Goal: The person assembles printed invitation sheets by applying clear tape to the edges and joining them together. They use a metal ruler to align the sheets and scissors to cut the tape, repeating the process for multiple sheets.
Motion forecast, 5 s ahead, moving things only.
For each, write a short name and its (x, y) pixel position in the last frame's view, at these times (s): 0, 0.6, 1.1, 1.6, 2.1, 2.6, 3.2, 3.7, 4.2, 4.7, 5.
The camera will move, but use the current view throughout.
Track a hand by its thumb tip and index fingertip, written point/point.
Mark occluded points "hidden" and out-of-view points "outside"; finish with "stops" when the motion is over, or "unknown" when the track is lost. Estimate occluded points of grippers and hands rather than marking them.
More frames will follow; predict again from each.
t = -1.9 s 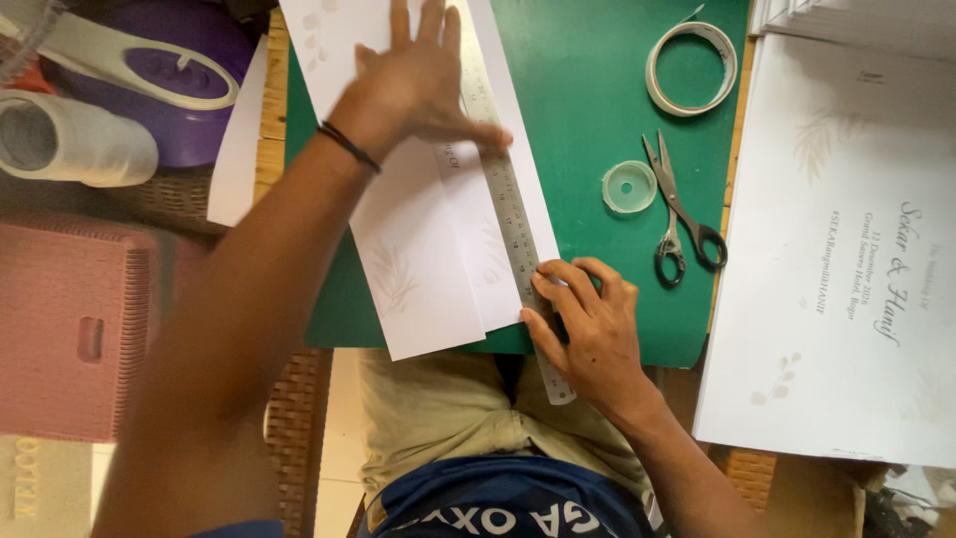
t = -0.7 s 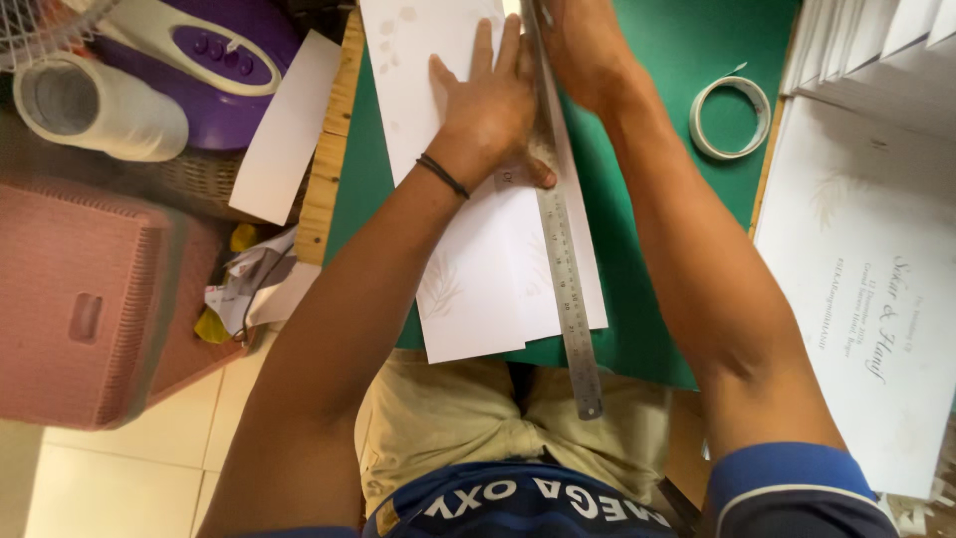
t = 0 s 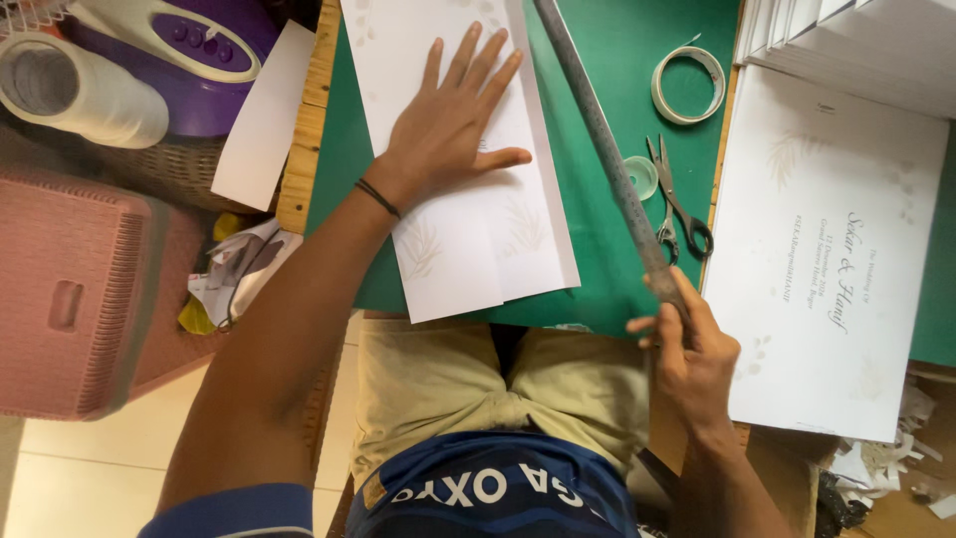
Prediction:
folded white invitation paper: (456, 149) (437, 175) (444, 142) (454, 138) (449, 141) (467, 143) (470, 149) (484, 151) (652, 256) (879, 307) outside
metal ruler: (600, 134) (526, 171) (515, 160) (520, 147) (537, 179) (626, 176) (725, 244) stops
small round clear plastic lid: (638, 178) (638, 178) (635, 205) (633, 228) (631, 249) (667, 167) stops
left hand: (533, 163)/(516, 52) (526, 190)/(510, 70) (523, 221)/(498, 89) (533, 218)/(496, 83) (529, 220)/(510, 89) (477, 326)/(463, 203) (454, 298)/(461, 224) (448, 285)/(469, 212) (577, 441)/(598, 353) (545, 362)/(549, 273) (530, 347)/(537, 266)
right hand: (641, 315)/(643, 277) (591, 261)/(596, 220) (531, 94)/(514, 83) (514, 36)/(525, 39) (595, 313)/(609, 287) (541, 352)/(569, 351) (586, 322)/(589, 315) (867, 437)/(877, 444) (644, 396)/(614, 418) (807, 434)/(775, 434) (714, 422)/(711, 395)

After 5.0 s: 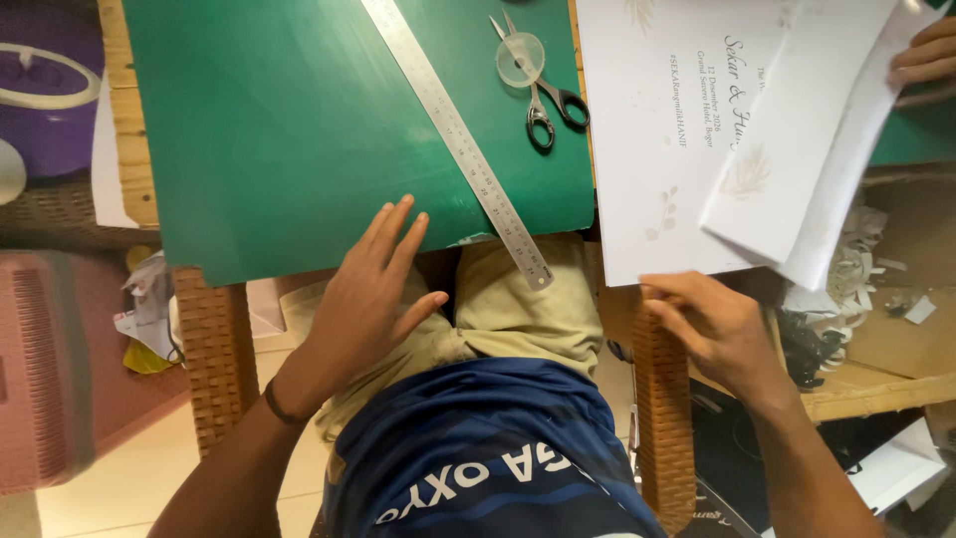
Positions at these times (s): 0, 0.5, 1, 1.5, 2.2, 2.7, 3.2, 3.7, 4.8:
small round clear plastic lid: (520, 60) (520, 60) (520, 60) (520, 60) (518, 77) (516, 90) (527, 78) (539, 65) (539, 65)
white tape roll: outside outside outside outside outside outside outside (392, 109) (460, 302)
printed invitation sheet: (680, 112) (680, 112) (680, 112) (711, 120) hidden hidden hidden hidden hidden
printed invitation sheet: hidden hidden hidden hidden (623, 157) (240, 302) (267, 304) (230, 294) (244, 228)
left hand: (443, 300)/(417, 217) (427, 287)/(413, 220) (426, 287)/(413, 225) (425, 287)/(412, 226) (432, 313)/(465, 260) (49, 341)/(67, 329) (39, 319)/(40, 317) (16, 323)/(3, 309) (291, 21)/(292, 29)
right hand: (659, 314)/(652, 289) (650, 303)/(615, 276) (646, 303)/(609, 273) (641, 283)/(646, 269) (487, 329)/(488, 322) (512, 122)/(511, 87) (490, 17)/outside (439, 165)/(439, 151) (475, 317)/(481, 282)

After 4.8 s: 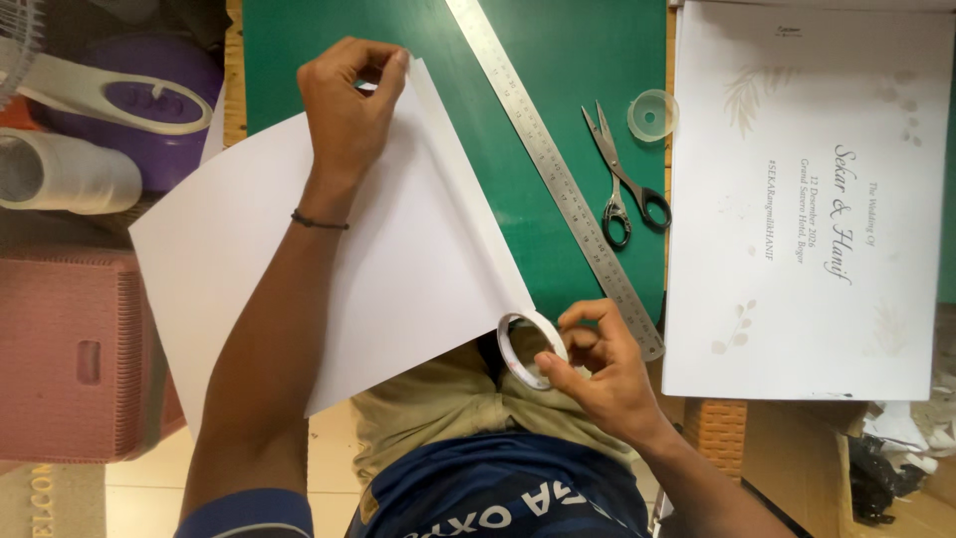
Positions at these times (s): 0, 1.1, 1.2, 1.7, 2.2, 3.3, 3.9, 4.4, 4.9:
white tape roll: (532, 350) (540, 350) (539, 349) (532, 339) (535, 346) (542, 317) (533, 315) (542, 393) (586, 329)
black-handled scissors: (618, 179) (618, 179) (618, 179) (618, 179) (618, 179) (625, 200) (591, 303) (624, 189) (613, 177)
printed invitation sheet: (341, 254) (341, 254) (341, 254) (341, 254) (341, 254) (309, 251) (297, 272) (309, 262) (324, 260)
left hand: (409, 49)/(409, 56) (408, 60)/(391, 63) (407, 54)/(384, 71) (412, 45)/(388, 76) (423, 74)/(402, 51) (526, 288)/(513, 295) (527, 278)/(506, 286) (530, 345)/(529, 328) (552, 343)/(544, 286)
right hand: (539, 358)/(550, 322) (544, 349)/(543, 329) (544, 348)/(540, 328) (540, 343)/(532, 322) (537, 345)/(528, 318) (645, 231)/(636, 184) (663, 313)/(618, 278) (634, 225)/(651, 187) (626, 341)/(601, 373)

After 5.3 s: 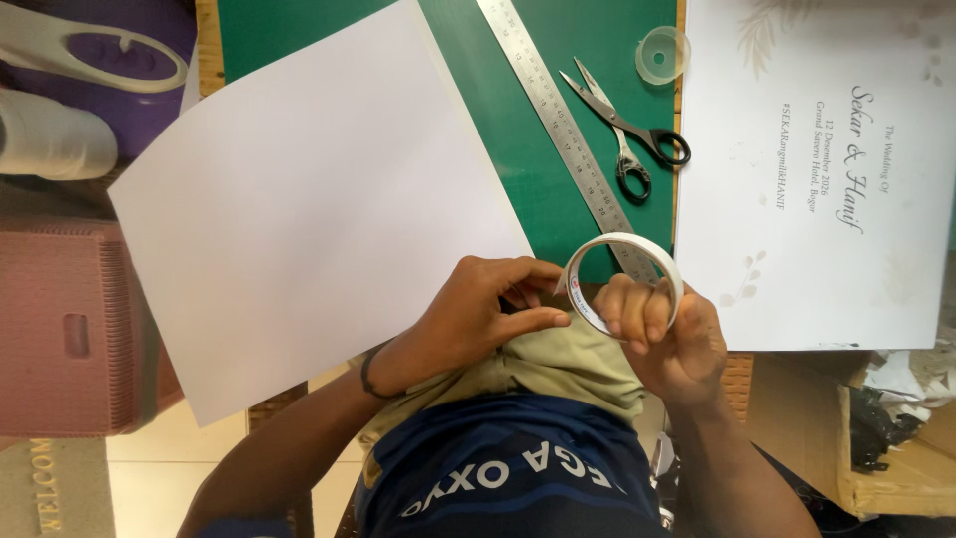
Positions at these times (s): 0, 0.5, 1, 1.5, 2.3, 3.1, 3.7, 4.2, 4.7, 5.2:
white tape roll: (623, 287) (628, 288) (631, 291) (635, 275) (630, 242) (533, 275) (509, 288) (525, 296) (532, 316) (544, 293)
printed invitation sheet: (321, 206) (321, 206) (321, 206) (321, 206) (321, 206) (309, 213) stops
left hand: (567, 323)/(568, 273) (555, 318)/(568, 286) (544, 294)/(540, 268) (495, 341)/(507, 324) (544, 400)/(552, 375) (491, 294)/(494, 242) (486, 236)/(488, 231) (496, 277)/(501, 238) (501, 295)/(501, 257) (465, 191)/(453, 176)
right hand: (704, 306)/(657, 344) (716, 300)/(672, 342) (717, 293)/(675, 341) (720, 276)/(679, 329) (659, 284)/(635, 270) (532, 321)/(528, 306) (529, 330)/(517, 314) (544, 344)/(549, 323) (734, 353)/(720, 356) (532, 350)/(547, 300)

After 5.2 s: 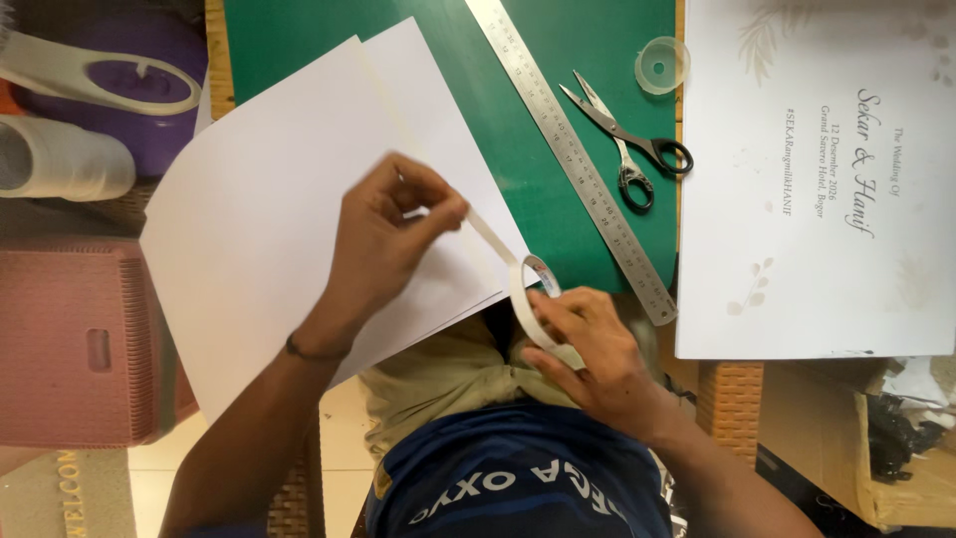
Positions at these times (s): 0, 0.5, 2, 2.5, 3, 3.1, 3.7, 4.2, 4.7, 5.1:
white tape roll: (536, 302) (546, 326) (552, 303) (567, 325) (539, 318) (547, 315) (551, 289) (539, 280) (536, 287) (643, 39)
black-handled scissors: (623, 139) (623, 139) (623, 139) (623, 139) (611, 140) (615, 146) (599, 225) (624, 236) (601, 135) (601, 135)
left hand: (457, 206)/(445, 192) (393, 26)/(385, 15) (404, 21)/(377, 38) (530, 324)/(536, 280) (532, 288)/(533, 276) (528, 282)/(537, 275) (524, 269)/(511, 270) (513, 262)/(509, 265) (513, 263)/(514, 254) (484, 245)/(478, 218)
right hand: (527, 358)/(539, 308) (550, 330)/(550, 304) (544, 322)/(534, 295) (544, 323)/(540, 301) (644, 201)/(663, 144) (642, 198)/(656, 133) (647, 242)/(605, 200) (688, 248)/(648, 205) (547, 301)/(531, 290) (638, 79)/(629, 57)

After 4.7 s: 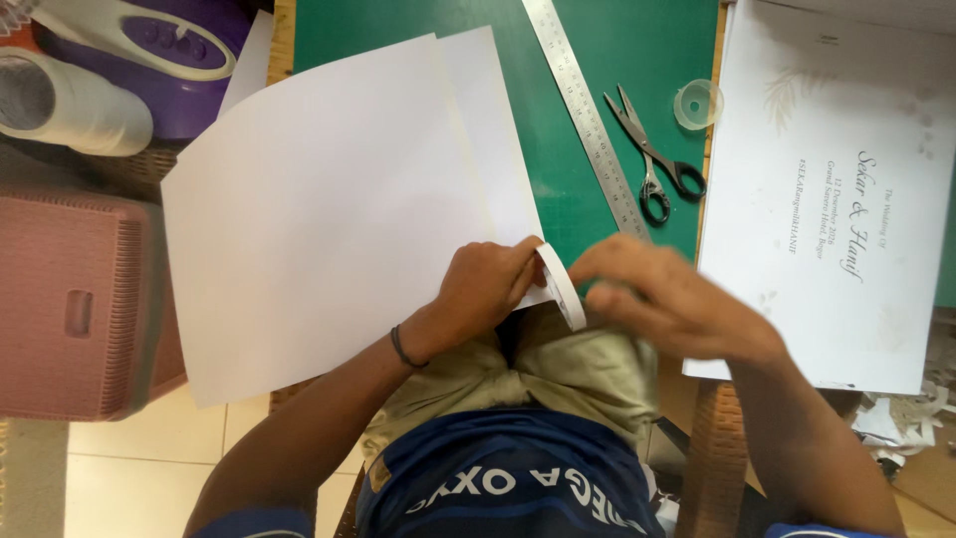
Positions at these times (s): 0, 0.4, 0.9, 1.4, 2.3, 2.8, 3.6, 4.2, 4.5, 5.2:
white tape roll: (562, 287) (691, 68) (697, 38) stops
printed invitation sheet: (493, 149) (492, 152) (522, 176) (434, 314) hidden hidden hidden hidden hidden hidden
printed invitation sheet: (326, 212) (326, 212) (330, 203) (382, 140) (509, 172) (557, 275) (577, 299) (546, 296) (471, 218) (490, 231)
left hand: (544, 260)/(544, 252) (522, 238)/(517, 212) (432, 279)/(451, 247) (219, 277)/(237, 276) (329, 261)/(314, 213) (306, 362)/(133, 325) (101, 470)/(229, 387) outside/(127, 324) outside/(155, 58) (323, 29)/(330, 49)
right hand: (590, 295)/(569, 285) (683, 104)/(678, 82) (555, 204)/(558, 182) (588, 397)/(562, 386) (731, 233)/(788, 167) (951, 351)/(942, 298) outside outside outside (429, 6)/(429, 15)

